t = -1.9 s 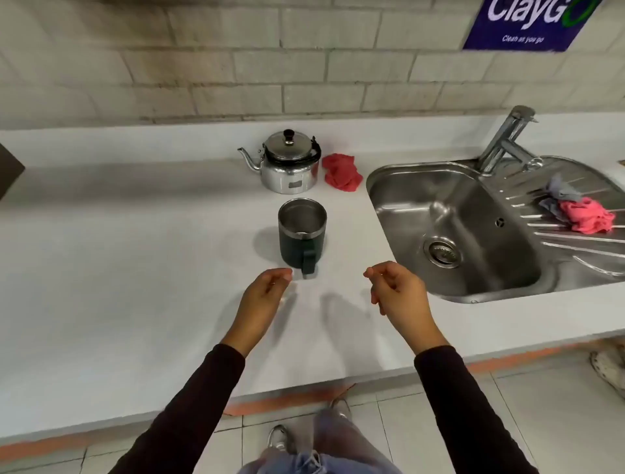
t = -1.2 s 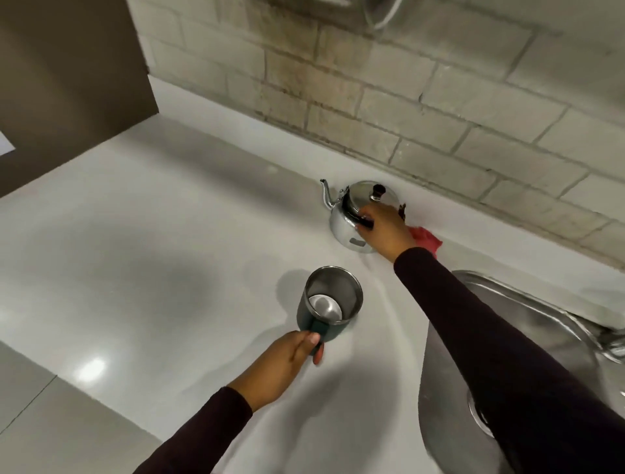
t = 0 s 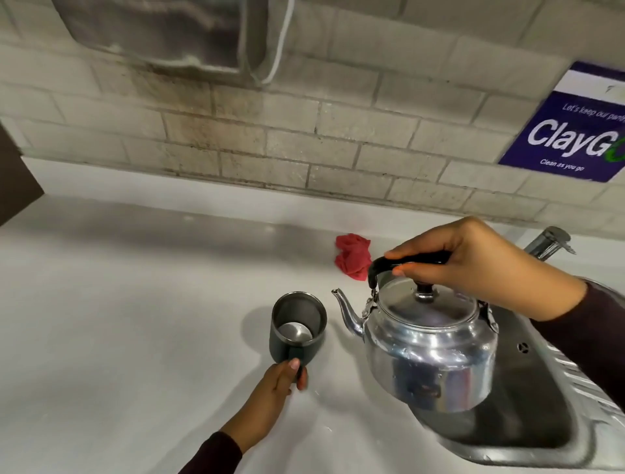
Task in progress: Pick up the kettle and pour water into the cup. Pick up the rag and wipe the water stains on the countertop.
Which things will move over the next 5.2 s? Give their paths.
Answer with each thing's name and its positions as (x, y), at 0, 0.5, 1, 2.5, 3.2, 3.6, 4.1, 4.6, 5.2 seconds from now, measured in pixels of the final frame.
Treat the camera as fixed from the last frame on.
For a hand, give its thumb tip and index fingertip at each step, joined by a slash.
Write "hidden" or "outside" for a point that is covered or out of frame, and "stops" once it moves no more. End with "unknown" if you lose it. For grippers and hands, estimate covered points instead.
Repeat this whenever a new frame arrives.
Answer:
silver kettle with black handle: (430, 342) (456, 366) (471, 372) (468, 364) (400, 353) (336, 261) (295, 252) (303, 248) (303, 248)
left hand: (297, 358)/(303, 387) (295, 362)/(303, 386) (297, 361)/(304, 388) (297, 358)/(302, 387) (245, 330)/(263, 343) (227, 314)/(246, 326) (203, 324)/(224, 332) (285, 238)/(303, 252) (372, 257)/(373, 244)
right hand: (396, 276)/(379, 257) (371, 296)/(357, 290) (369, 298)/(357, 289) (352, 293)/(352, 284) (410, 288)/(413, 286) (335, 211)/(343, 215) (281, 211)/(293, 211) (354, 257)/(349, 262) (417, 288)/(411, 296)

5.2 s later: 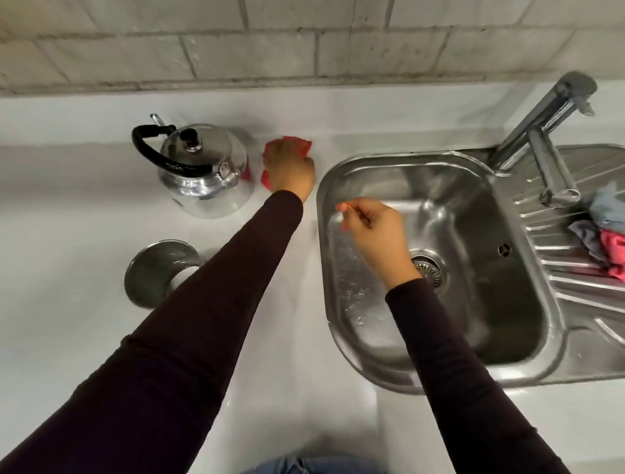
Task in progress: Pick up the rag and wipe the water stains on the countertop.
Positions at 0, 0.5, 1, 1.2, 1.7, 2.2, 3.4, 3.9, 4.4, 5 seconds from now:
dark green steel mug: (161, 273) (161, 273) (161, 273) (161, 273) (172, 285) (199, 281) (270, 264) (220, 282) (183, 288) (185, 277)
red rag: (286, 158) (298, 191) (279, 338) (229, 375) (107, 374) (137, 322) (238, 304) (130, 328) (193, 400) (311, 276)
left hand: (301, 169)/(306, 148) (307, 201)/(292, 181) (278, 352)/(286, 324) (223, 401)/(224, 376) (81, 376)/(96, 364) (137, 320)/(145, 296) (249, 312)/(267, 294) (133, 335)/(154, 304) (203, 427)/(215, 396) (318, 276)/(325, 262)
right hand: (345, 207)/(340, 218) (352, 220)/(346, 229) (284, 272)/(272, 264) (227, 310)/(236, 252) (159, 319)/(182, 260) (179, 321)/(212, 254) (251, 295)/(284, 237) (209, 314)/(232, 256) (172, 327)/(197, 258) (346, 271)/(338, 281)

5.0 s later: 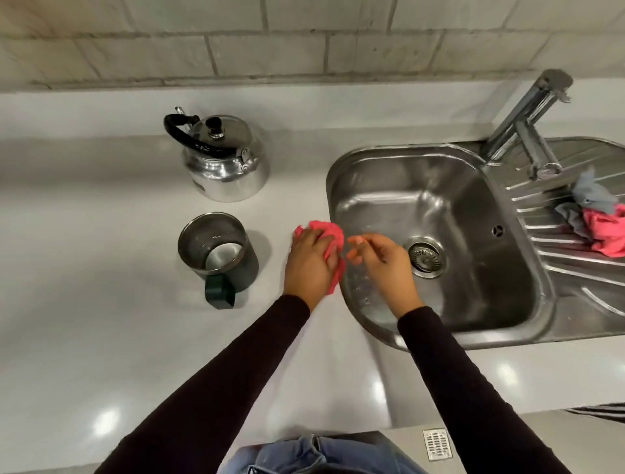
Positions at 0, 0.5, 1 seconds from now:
red rag: (323, 250) (322, 168) (329, 157)
left hand: (331, 248)/(335, 239) (334, 158)/(327, 164) (331, 134)/(323, 131)
right hand: (358, 241)/(350, 250) (373, 217)/(365, 219) (364, 208)/(357, 212)

